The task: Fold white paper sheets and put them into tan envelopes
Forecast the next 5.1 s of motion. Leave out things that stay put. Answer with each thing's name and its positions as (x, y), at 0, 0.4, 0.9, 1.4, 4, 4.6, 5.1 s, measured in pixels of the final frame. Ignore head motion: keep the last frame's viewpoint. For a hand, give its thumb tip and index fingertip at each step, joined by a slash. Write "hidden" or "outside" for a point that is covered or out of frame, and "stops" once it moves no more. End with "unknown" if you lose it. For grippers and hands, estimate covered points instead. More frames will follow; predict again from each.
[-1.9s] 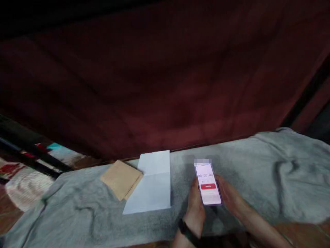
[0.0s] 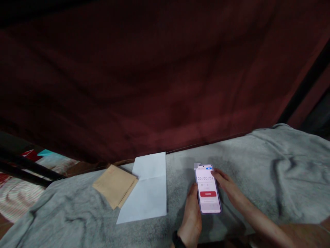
smartphone in purple case: (208, 189) (208, 190) (208, 189) (205, 187) (244, 169) stops
left hand: (199, 183)/(204, 182) (200, 182)/(206, 182) (200, 182)/(205, 182) (196, 179)/(202, 181) (163, 184)/(155, 179) (159, 185)/(153, 182) (167, 187)/(162, 179)
right hand: (211, 171)/(208, 172) (209, 174)/(208, 174) (211, 174)/(209, 173) (214, 178)/(209, 179) (255, 162)/(253, 163) unknown

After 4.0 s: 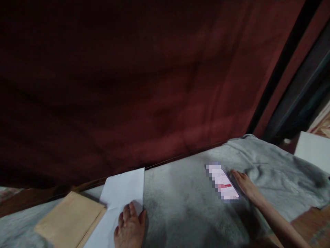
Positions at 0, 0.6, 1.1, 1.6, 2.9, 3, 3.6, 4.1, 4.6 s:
white paper sheet: (121, 206) (121, 206) (121, 206) (113, 214) (177, 214) (179, 214) (182, 210) (180, 213) (180, 213)
left hand: (139, 212)/(131, 205) (134, 214)/(127, 210) (143, 216)/(139, 204) (134, 212)/(134, 206) (188, 208)/(191, 202) (181, 211)/(178, 197) (177, 222)/(172, 204) (181, 222)/(179, 203) (179, 224)/(169, 206)

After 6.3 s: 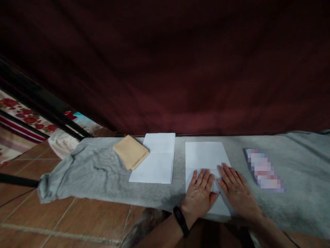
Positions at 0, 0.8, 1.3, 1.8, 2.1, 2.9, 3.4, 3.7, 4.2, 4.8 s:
smartphone in purple case: (263, 170) (263, 170) (263, 170) (263, 170) (263, 170) (263, 170) (259, 166) (262, 165) (298, 168) (298, 173)
left hand: (219, 196)/(215, 177) (212, 191)/(206, 172) (204, 181)/(202, 167) (206, 172)/(205, 158) (200, 171)/(197, 158) (210, 186)/(208, 170) (208, 183)/(207, 169) (205, 182)/(207, 169) (205, 182)/(207, 169) (216, 191)/(215, 176)
right hand: (223, 185)/(216, 175) (222, 187)/(216, 176) (220, 181)/(221, 166) (211, 173)/(207, 163) (218, 174)/(215, 161) (228, 176)/(234, 161) (254, 172)/(271, 161) (261, 171)/(279, 157) (288, 171)/(319, 160) (238, 182)/(239, 165)

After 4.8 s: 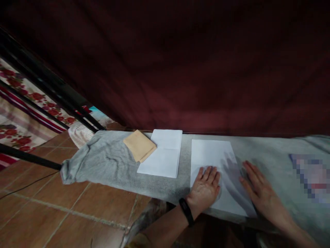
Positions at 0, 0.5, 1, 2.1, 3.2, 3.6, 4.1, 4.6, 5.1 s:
left hand: (221, 189)/(221, 174) (223, 195)/(219, 174) (222, 192)/(217, 172) (205, 183)/(202, 166) (202, 183)/(201, 168) (208, 186)/(205, 170) (212, 174)/(210, 160) (213, 173)/(212, 160) (204, 171)/(204, 159)
right hand: (245, 183)/(248, 165) (230, 192)/(222, 180) (232, 185)/(230, 170) (225, 185)/(223, 171) (220, 181)/(223, 167) (219, 182)/(218, 169) (221, 180)/(219, 169) (216, 173)/(214, 162) (220, 174)/(218, 164)

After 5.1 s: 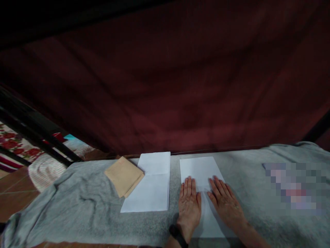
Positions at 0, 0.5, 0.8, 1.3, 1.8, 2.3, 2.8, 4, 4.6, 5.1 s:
left hand: (197, 195)/(194, 181) (202, 200)/(202, 184) (201, 200)/(201, 185) (205, 197)/(202, 183) (209, 187)/(203, 175) (205, 175)/(200, 165) (204, 174)/(199, 164) (216, 228)/(212, 200) (167, 190)/(163, 182) (163, 186)/(163, 185)
right hand: (212, 196)/(208, 184) (211, 202)/(204, 188) (211, 202)/(208, 187) (213, 202)/(208, 188) (215, 203)/(209, 190) (211, 202)/(209, 188) (210, 202)/(208, 187) (218, 204)/(208, 193) (213, 199)/(210, 185) (210, 199)/(207, 185)

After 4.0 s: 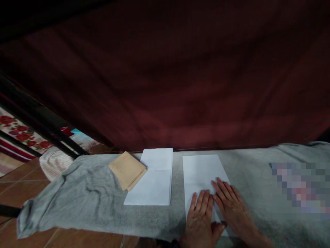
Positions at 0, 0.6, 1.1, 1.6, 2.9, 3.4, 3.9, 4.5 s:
left hand: (218, 225)/(215, 198) (169, 185)/(165, 178) (165, 181)/(166, 181) (175, 176)/(173, 177) (204, 191)/(204, 177) stops
right hand: (220, 202)/(211, 191) (215, 196)/(212, 182) (212, 196)/(210, 182) (211, 195)/(210, 182) (315, 188)/(307, 180) (321, 196)/(309, 188) (316, 193)/(309, 188) (315, 194)/(310, 189)

